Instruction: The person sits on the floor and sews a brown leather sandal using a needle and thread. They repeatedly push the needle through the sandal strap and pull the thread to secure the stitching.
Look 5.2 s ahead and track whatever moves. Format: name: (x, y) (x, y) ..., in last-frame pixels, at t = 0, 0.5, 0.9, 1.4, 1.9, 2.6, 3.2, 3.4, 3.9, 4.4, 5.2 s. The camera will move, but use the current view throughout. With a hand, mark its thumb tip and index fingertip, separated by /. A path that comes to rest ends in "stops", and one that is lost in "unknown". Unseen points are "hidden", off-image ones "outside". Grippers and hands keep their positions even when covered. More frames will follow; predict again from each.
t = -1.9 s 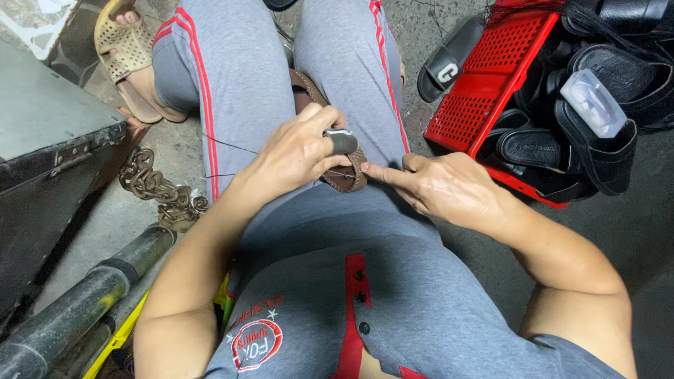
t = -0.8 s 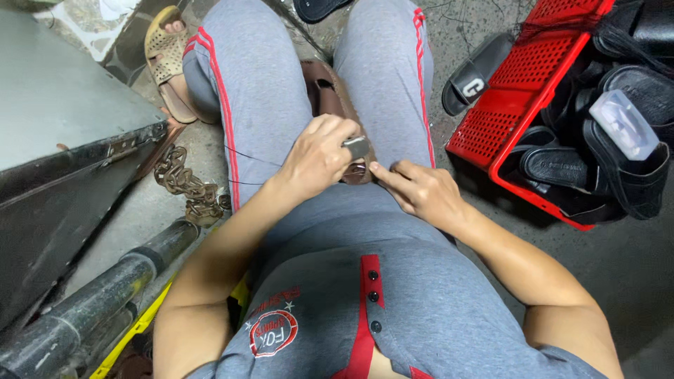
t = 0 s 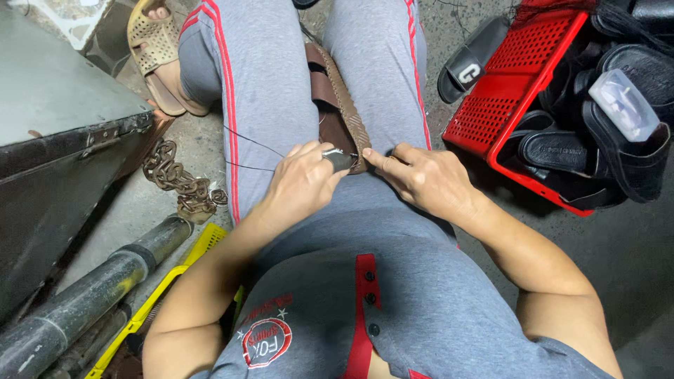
wooden-handled sewing awl: (392, 161) (394, 160) (400, 163) (417, 174) (408, 171) (423, 155) (388, 176) (379, 176) (537, 93) (392, 146) (412, 135)
black thread: (263, 148) (261, 154) (263, 156) (281, 146) (276, 146) (277, 145) (275, 144) (274, 144) (279, 144) (386, 93) (270, 124)
left hand: (343, 171)/(333, 177) (351, 165)/(355, 165) (344, 168)/(345, 166) (343, 170)/(339, 168) (353, 166)/(352, 168) (358, 157)/(358, 156) (347, 166)/(347, 173) (345, 164)/(346, 172) (347, 169)/(331, 166) (300, 128)/(312, 136) (347, 159)/(347, 178)
right hand: (383, 170)/(366, 156) (383, 166)/(367, 157) (389, 173)/(363, 158) (404, 189)/(394, 164) (378, 183)/(385, 180) (396, 168)/(397, 163) (382, 185)/(371, 166) (375, 185)/(374, 177) (556, 71)/(547, 63) (365, 159)/(373, 163) (388, 148)/(381, 131)

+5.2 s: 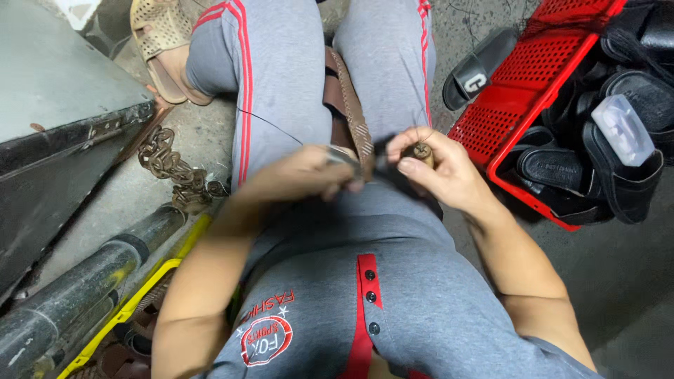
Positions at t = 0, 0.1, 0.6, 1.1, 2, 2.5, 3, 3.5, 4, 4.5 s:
wooden-handled sewing awl: (422, 152) (424, 158) (405, 174) (407, 169) (397, 173) (399, 171) (461, 168) (412, 174) (390, 182) (539, 122)
black thread: (280, 130) (309, 153) (343, 165) (267, 146) (262, 152) (266, 161) (268, 166) (277, 151) stops
left hand: (356, 171)/(353, 188) (265, 130)/(268, 148) (331, 165)/(315, 138) (373, 178)/(358, 136) (347, 179)/(328, 179) (348, 168)/(337, 175) (361, 159)/(361, 142) (347, 180)/(341, 176) (350, 171)/(350, 177) (338, 169)/(329, 180)
right hand: (397, 163)/(391, 144) (411, 164)/(398, 131) (395, 179)/(373, 161) (406, 178)/(377, 162) (385, 183)/(369, 169) (392, 174)/(369, 164) (463, 179)/(424, 154) (382, 176)/(383, 174) (383, 196)/(381, 177) (551, 58)/(535, 60)

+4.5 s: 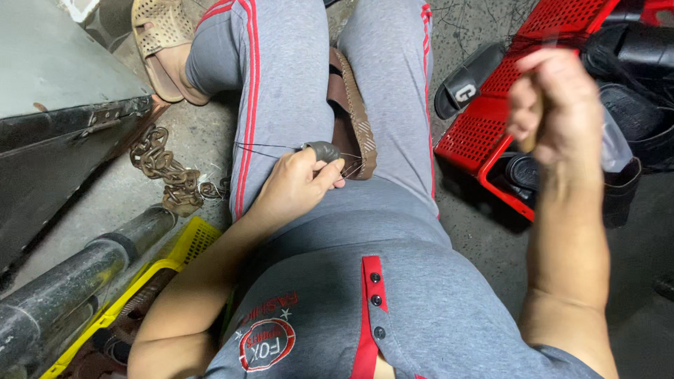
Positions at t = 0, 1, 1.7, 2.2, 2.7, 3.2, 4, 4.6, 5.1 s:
brown leather sandal: (351, 114) (352, 111) (348, 104) (348, 104) (348, 104) (349, 107) (352, 110) (362, 74) (356, 85)
wooden-handled sewing awl: (533, 121) (452, 120) (396, 140) (400, 143) (403, 158) (407, 157) (400, 157) (404, 172) (405, 176)
black thread: (276, 147) (279, 147) (366, 138) (349, 161) (290, 156) (265, 146) (265, 146) (265, 146) (263, 163)
left hand: (340, 165)/(330, 176) (338, 169)/(342, 165) (333, 38)/(336, 56) (330, 74)/(350, 97) (186, 102)/(158, 98) (365, 184)/(348, 122) (375, 173)/(352, 136) (371, 170)/(374, 126) (351, 189)/(343, 181)
right hand: (544, 62)/(528, 64) (426, 134)/(429, 96) (375, 162)/(378, 161) (375, 166)/(381, 163) (401, 172)/(371, 147) (399, 164)/(370, 149) (380, 164)/(378, 162) (394, 176)/(378, 164) (389, 179)/(378, 167)

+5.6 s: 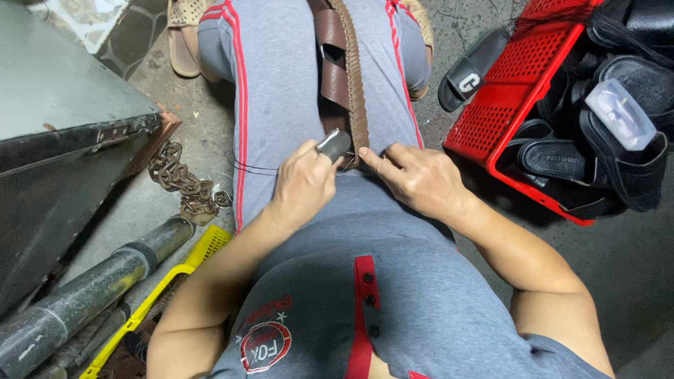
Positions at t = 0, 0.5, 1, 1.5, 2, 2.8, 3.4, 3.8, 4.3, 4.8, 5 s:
brown leather sandal: (340, 79) (338, 75) (342, 80) (346, 77) (342, 78) (342, 78) (342, 78) (342, 78) (349, 77) (342, 65) (342, 65)
wooden-handled sewing awl: (388, 161) (431, 159) (407, 165) (409, 158) (419, 151) (384, 171) (386, 171) (426, 165) (442, 139) (403, 139) (405, 135)
black thread: (257, 168) (259, 170) (273, 151) (275, 149) (272, 149) (268, 150) (268, 152) (268, 151) (277, 151) (351, 139) (374, 117)
left hand: (339, 161)/(332, 165) (356, 149)/(347, 149) (342, 177)/(337, 176) (350, 161)/(351, 158) (353, 149)/(356, 153) (342, 161)/(346, 165) (337, 168)/(340, 173) (335, 169)/(338, 174) (345, 160)/(329, 174) (308, 127)/(310, 133) (325, 84)/(334, 100)
right hand: (380, 165)/(363, 156) (429, 173)/(392, 149) (382, 171)/(382, 166) (380, 170)/(381, 165) (392, 162)/(392, 160) (381, 181)/(373, 165) (380, 181)/(372, 167) (415, 161)/(396, 153) (406, 148)/(413, 112) (379, 155)/(375, 152) (378, 151)/(377, 148)

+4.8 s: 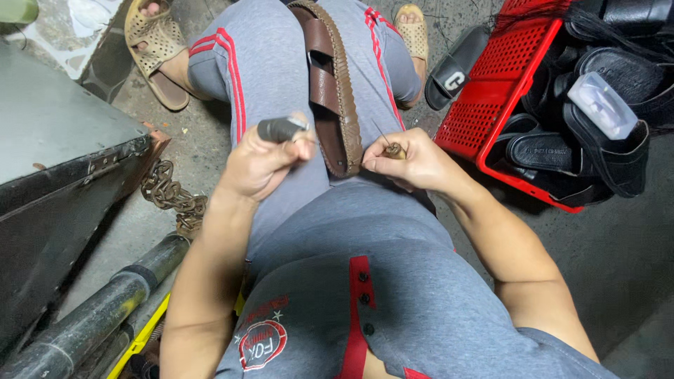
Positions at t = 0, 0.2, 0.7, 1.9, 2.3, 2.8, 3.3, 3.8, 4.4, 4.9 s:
brown leather sandal: (331, 88) (331, 88) (331, 88) (331, 88) (330, 82) (330, 82) (326, 90) (334, 102) (334, 102) (326, 102)
wooden-handled sewing awl: (393, 149) (394, 145) (400, 144) (393, 163) (396, 160) (399, 153) (381, 172) (382, 183) stops
black thread: (342, 154) (363, 132) (385, 91) (246, 147) (255, 147) (255, 147) (255, 151) (252, 165) (254, 181) (252, 183)
left hand: (300, 147)/(302, 152) (314, 107)/(324, 122) (388, 24)/(388, 44) (349, 174)/(331, 134) (361, 171)/(341, 131) (365, 164)/(352, 128) (342, 180)/(323, 175) (328, 190)/(316, 203) (341, 176)/(343, 179) (346, 191)/(335, 188)
right hand: (371, 166)/(367, 163) (369, 163)/(368, 160) (371, 157)/(372, 160) (387, 172)/(361, 156) (394, 165)/(364, 153) (395, 161)/(374, 154) (368, 182)/(355, 171) (372, 187)/(357, 179) stops

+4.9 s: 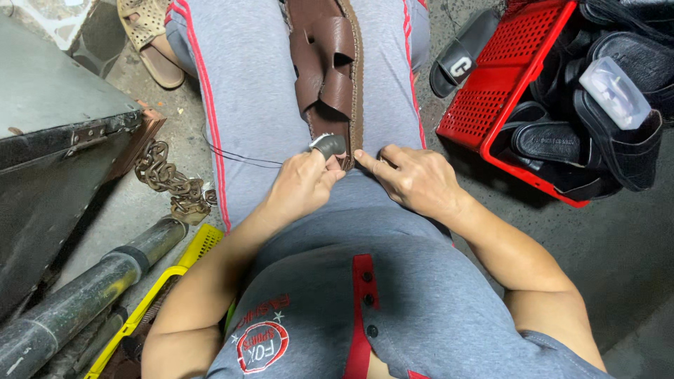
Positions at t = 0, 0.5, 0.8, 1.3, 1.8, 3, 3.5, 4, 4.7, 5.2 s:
wooden-handled sewing awl: (385, 162) (446, 163) (415, 173) (401, 171) (387, 187) (385, 148) (384, 142) (397, 155) (390, 160) (395, 157)
black thread: (246, 159) (254, 160) (262, 157) (263, 158) (261, 156) (294, 125) (377, 87) (365, 98) (295, 158) (249, 153)
left hand: (345, 172)/(334, 170) (342, 155)/(348, 143) (342, 167)/(337, 164) (344, 173)/(341, 172) (348, 172)/(347, 175) (340, 170)/(346, 170) (351, 21)/(360, 28) (318, 129)/(336, 120) (270, 146)/(209, 96) (361, 164)/(345, 124)
right hand: (376, 165)/(359, 159) (446, 177)/(405, 155) (401, 190)/(386, 158) (369, 182)/(373, 176) (364, 201)/(371, 182) (362, 157)/(362, 154) (360, 161)/(362, 158) (366, 176)/(373, 176) (382, 174)/(358, 149) (405, 172)/(365, 147)

